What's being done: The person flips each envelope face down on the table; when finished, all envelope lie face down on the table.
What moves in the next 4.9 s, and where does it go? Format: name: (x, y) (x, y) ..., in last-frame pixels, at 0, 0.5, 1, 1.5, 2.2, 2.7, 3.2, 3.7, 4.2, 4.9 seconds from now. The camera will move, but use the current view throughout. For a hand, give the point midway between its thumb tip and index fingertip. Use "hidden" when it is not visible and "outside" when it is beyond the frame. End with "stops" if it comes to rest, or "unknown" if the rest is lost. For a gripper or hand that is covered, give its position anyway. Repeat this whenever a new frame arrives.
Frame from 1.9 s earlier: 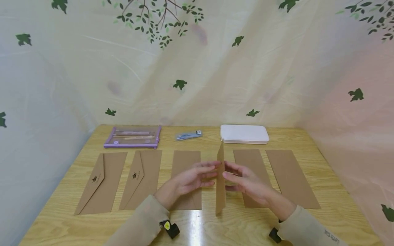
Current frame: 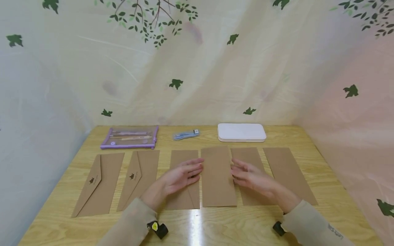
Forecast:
left hand: (201, 163) (199, 161) (176, 154) (168, 162) (170, 168) (170, 170) (169, 171) (166, 169) (167, 167) (165, 163)
right hand: (233, 166) (233, 164) (214, 158) (200, 162) (196, 163) stops

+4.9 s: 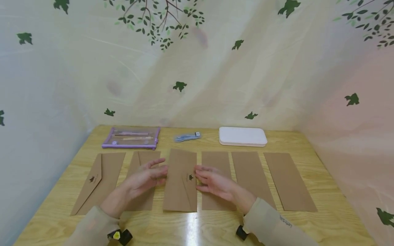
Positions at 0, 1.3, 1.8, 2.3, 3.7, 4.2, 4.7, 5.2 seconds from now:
left hand: (167, 164) (173, 160) (178, 160) (182, 164) (166, 165) (168, 163) (167, 163) (157, 160)
right hand: (197, 170) (192, 169) (186, 165) (189, 165) (198, 170) (197, 170) (195, 166) (195, 159)

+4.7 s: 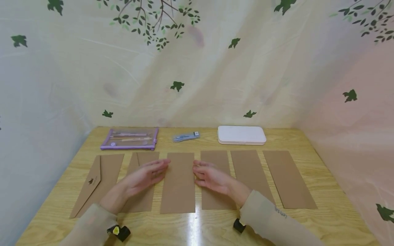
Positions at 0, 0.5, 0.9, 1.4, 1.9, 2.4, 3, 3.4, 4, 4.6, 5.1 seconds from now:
left hand: (166, 163) (156, 160) (130, 159) (127, 169) (129, 173) (129, 173) (130, 172) (127, 172) (124, 168) (128, 163) (131, 163)
right hand: (194, 165) (194, 158) (182, 159) (161, 168) (156, 172) (154, 175) (154, 176) (152, 177) (152, 174) (150, 174) (146, 175)

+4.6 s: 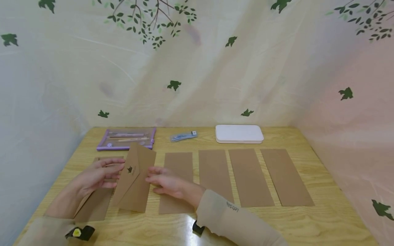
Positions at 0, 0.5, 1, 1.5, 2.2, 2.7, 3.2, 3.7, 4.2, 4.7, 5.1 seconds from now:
brown paper envelope: (134, 178) (135, 177) (138, 177) (143, 179) (143, 180) (143, 181) (142, 182) (140, 184) stops
left hand: (125, 164) (128, 163) (134, 164) (139, 167) (140, 169) (138, 167) (133, 167) (128, 166) (126, 164) (126, 166) (125, 168)

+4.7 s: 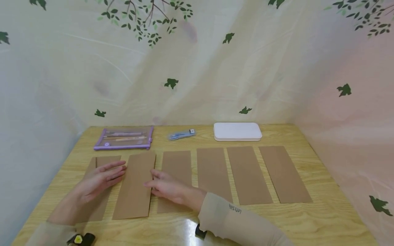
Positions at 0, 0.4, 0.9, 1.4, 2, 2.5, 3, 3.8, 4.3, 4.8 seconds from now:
left hand: (124, 166) (123, 167) (123, 168) (104, 168) (83, 170) (81, 175) (83, 176) stops
right hand: (149, 178) (147, 177) (148, 178) (137, 169) (108, 175) (105, 179) (107, 181) (105, 182) (108, 185) (108, 185)

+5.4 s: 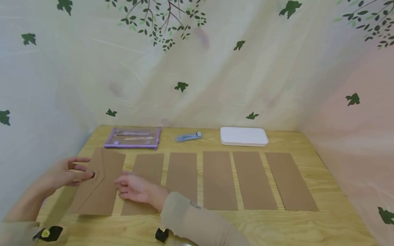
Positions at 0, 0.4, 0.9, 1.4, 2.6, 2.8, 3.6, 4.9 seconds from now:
brown paper envelope: (100, 182) (101, 181) (104, 180) (108, 178) (116, 179) (117, 180) (112, 185) (107, 184)
left hand: (92, 167) (97, 164) (98, 162) (103, 161) (116, 168) (117, 170) (105, 167) (100, 169)

